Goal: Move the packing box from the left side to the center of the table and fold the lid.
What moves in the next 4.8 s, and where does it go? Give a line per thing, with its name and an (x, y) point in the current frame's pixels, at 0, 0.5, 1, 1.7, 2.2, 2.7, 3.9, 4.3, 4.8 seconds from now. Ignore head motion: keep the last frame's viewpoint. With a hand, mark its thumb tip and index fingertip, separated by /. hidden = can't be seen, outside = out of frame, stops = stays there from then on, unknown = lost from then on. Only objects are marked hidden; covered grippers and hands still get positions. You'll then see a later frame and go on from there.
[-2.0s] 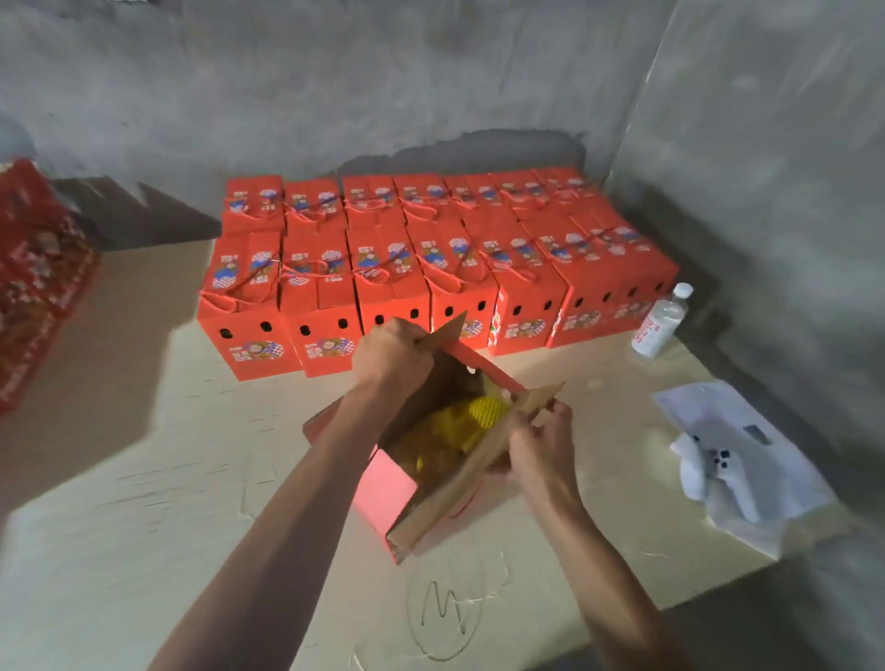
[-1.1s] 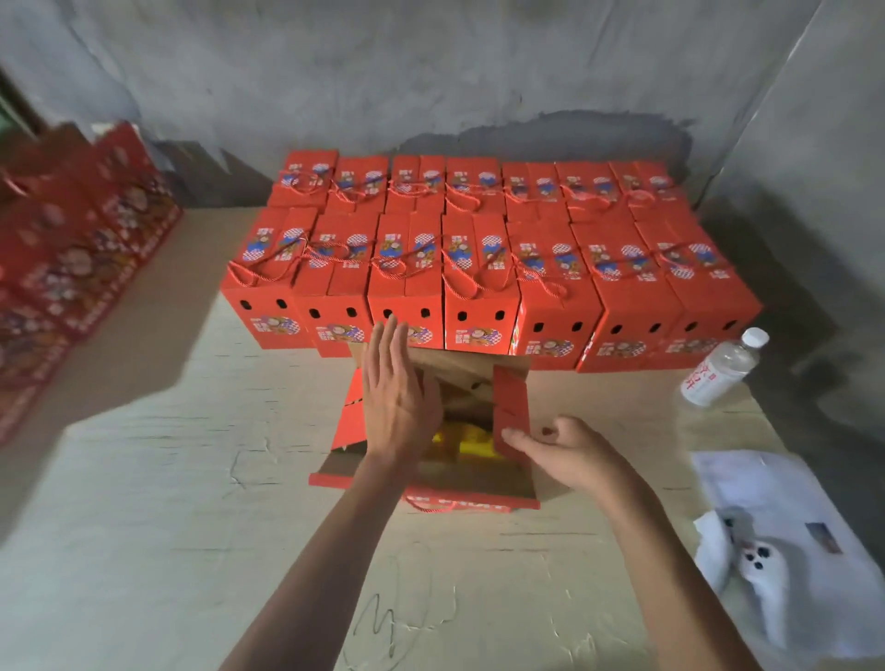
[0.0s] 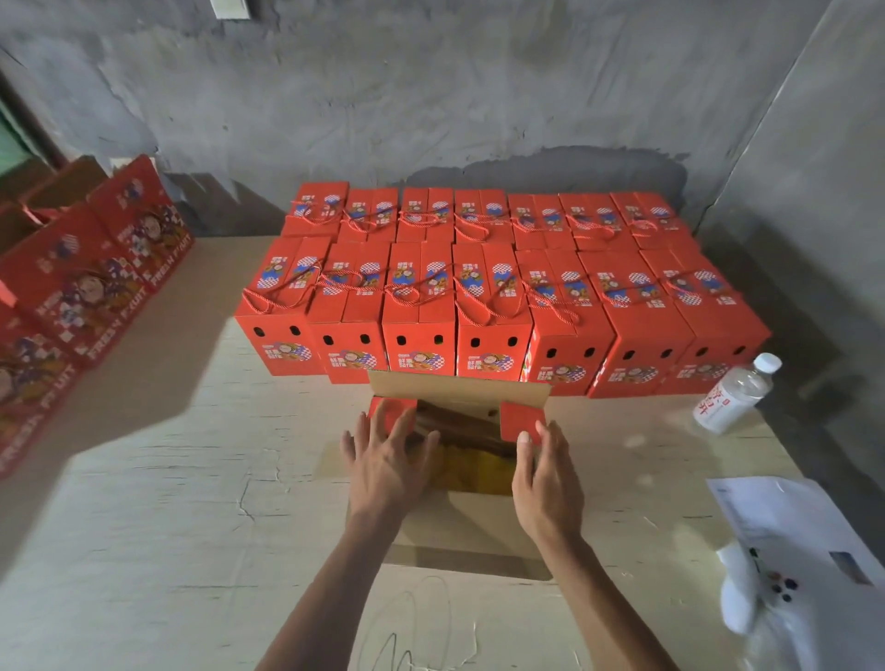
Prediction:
left hand: (431, 434)/(409, 408) (402, 419)/(358, 396) (400, 405)/(356, 367) (409, 432)/(383, 401) (424, 439)/(423, 415) (420, 437)/(419, 401) (408, 421)/(400, 404) (369, 478)/(396, 470) (393, 478)/(369, 426)
right hand: (524, 437)/(540, 422) (534, 426)/(556, 392) (532, 429)/(551, 380) (520, 433)/(532, 405) (489, 444)/(517, 391) (539, 415)/(587, 441) (508, 454)/(494, 430) (525, 465)/(504, 450) (533, 492)/(519, 443)

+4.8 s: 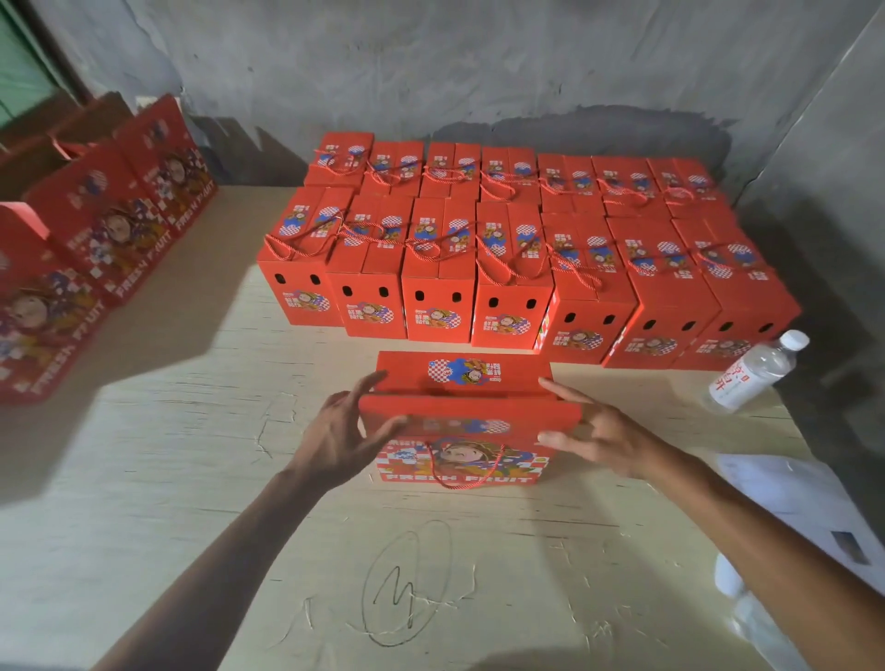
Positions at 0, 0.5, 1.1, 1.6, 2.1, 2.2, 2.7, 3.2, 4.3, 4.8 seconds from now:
red fruit gift box with rope handles: (463, 418) (466, 418) (463, 422) (464, 423) (430, 415) (418, 427) (409, 439) (427, 445) (193, 318) (243, 253)
left hand: (407, 420)/(386, 371) (450, 394)/(445, 385) (453, 385)/(447, 393) (465, 378)/(461, 348) (420, 379)/(365, 372) (407, 390)/(358, 397) (354, 363)/(359, 378) (320, 352)/(318, 373) (67, 245)/(101, 257) (166, 198)/(147, 190)
right hand: (542, 445)/(532, 399) (511, 390)/(519, 382) (500, 376)/(517, 391) (499, 372)/(506, 351) (494, 399)/(492, 416) (441, 408)/(447, 414) (409, 359)/(403, 382) (329, 359)/(337, 395) (90, 205)/(69, 217) (125, 117)/(114, 130)

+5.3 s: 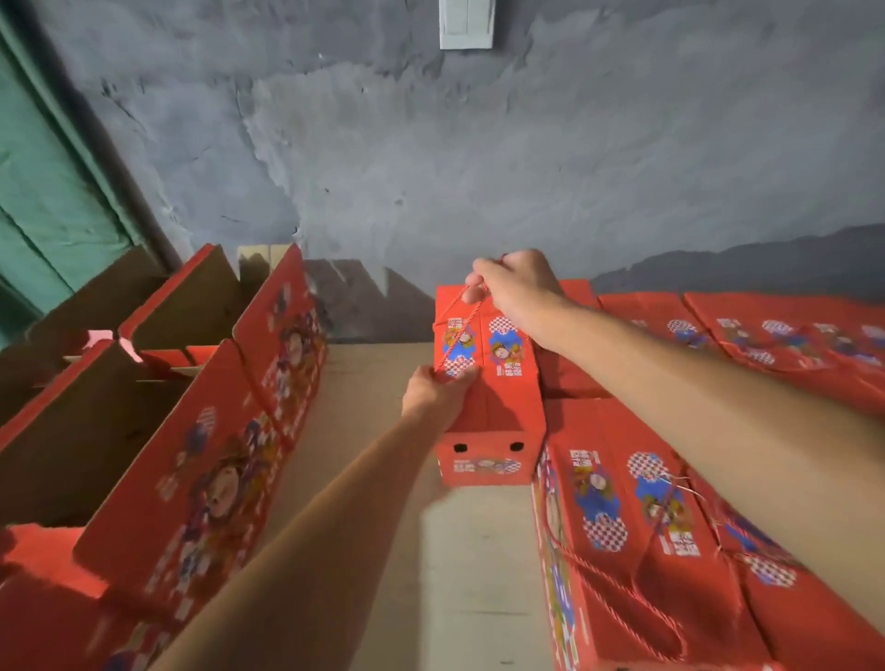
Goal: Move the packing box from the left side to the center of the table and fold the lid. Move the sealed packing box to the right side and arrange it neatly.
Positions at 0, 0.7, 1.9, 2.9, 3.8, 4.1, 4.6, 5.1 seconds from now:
red fruit gift box with rope handles: (62, 629) (62, 629) outside outside outside outside outside outside
left hand: (477, 367)/(450, 373) (418, 380)/(419, 380) outside unknown
right hand: (480, 272)/(470, 291) (448, 331)/(442, 337) outside unknown

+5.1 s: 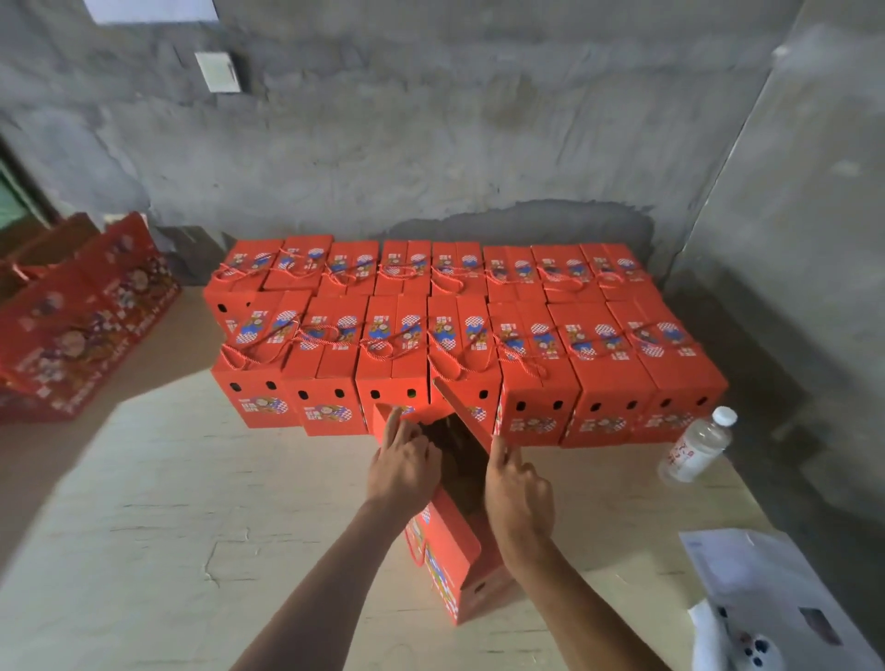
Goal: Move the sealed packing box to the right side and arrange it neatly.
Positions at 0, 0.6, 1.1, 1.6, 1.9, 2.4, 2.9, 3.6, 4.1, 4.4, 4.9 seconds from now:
red fruit gift box with rope handles: (459, 512) (456, 500) (457, 506) (456, 512) (443, 518) (410, 535) (409, 542) (410, 538) (417, 532) (413, 536) (414, 546)
left hand: (427, 437)/(429, 460) (432, 441)/(432, 458) (425, 442)/(429, 464) (433, 449)/(427, 474) (419, 475)/(391, 514) (450, 542)/(426, 588) (415, 542)/(410, 538) (347, 510)/(334, 483) (364, 480)/(319, 457) (346, 490)/(311, 453) (385, 525)/(349, 481)
right hand: (490, 486)/(501, 456) (505, 492)/(511, 457) (498, 487)/(509, 455) (498, 471)/(506, 448) (503, 465)/(500, 434) (444, 455)/(426, 434) (456, 504)/(460, 463) (502, 490)/(501, 471) (485, 483)/(508, 444) (487, 489)/(510, 440) (451, 526)/(477, 484)

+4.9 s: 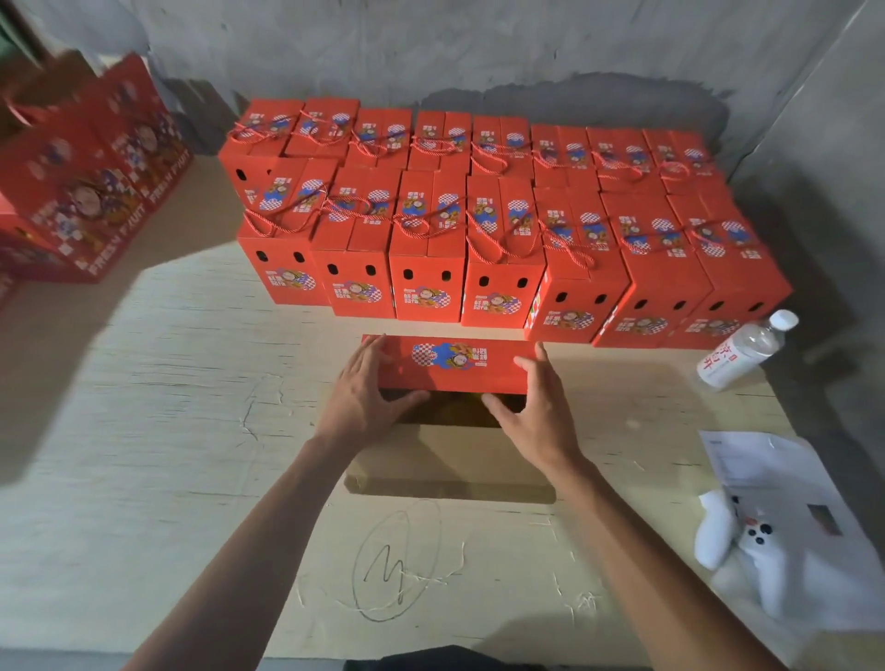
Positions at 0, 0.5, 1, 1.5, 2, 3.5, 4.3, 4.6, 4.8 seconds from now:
left hand: (423, 390)/(387, 348) (424, 381)/(396, 356) (428, 379)/(395, 350) (429, 379)/(394, 353) (394, 370)/(352, 353) (399, 391)/(370, 362) (425, 375)/(421, 372) stops
right hand: (488, 398)/(517, 362) (501, 384)/(523, 368) (497, 377)/(533, 354) (508, 383)/(500, 368) (510, 385)/(499, 356) (538, 397)/(536, 386) (497, 370)/(507, 371) stops

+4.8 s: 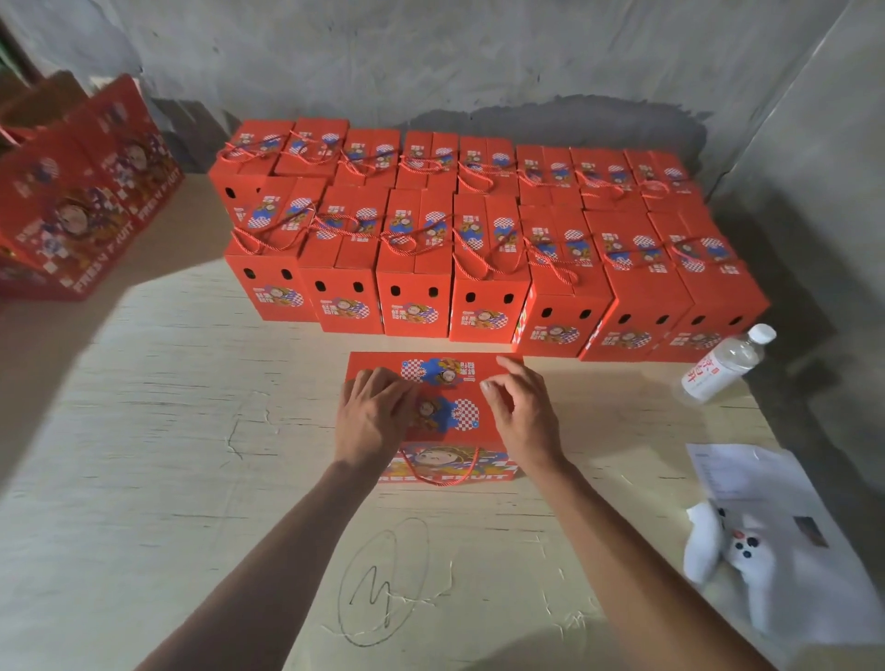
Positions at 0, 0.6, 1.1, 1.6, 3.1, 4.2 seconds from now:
red fruit gift box with rope handles: (436, 416) (437, 418) (438, 418) (438, 414) (343, 440) (3, 302)
left hand: (412, 393)/(406, 392) (430, 381)/(414, 377) (401, 378)/(357, 374) (381, 379)/(364, 379) (305, 346)/(309, 367) (44, 250)/(19, 285)
right hand: (487, 384)/(490, 387) (481, 385)/(492, 380) (505, 376)/(509, 377) (495, 379)/(528, 363) (336, 359)/(327, 374) (2, 197)/outside

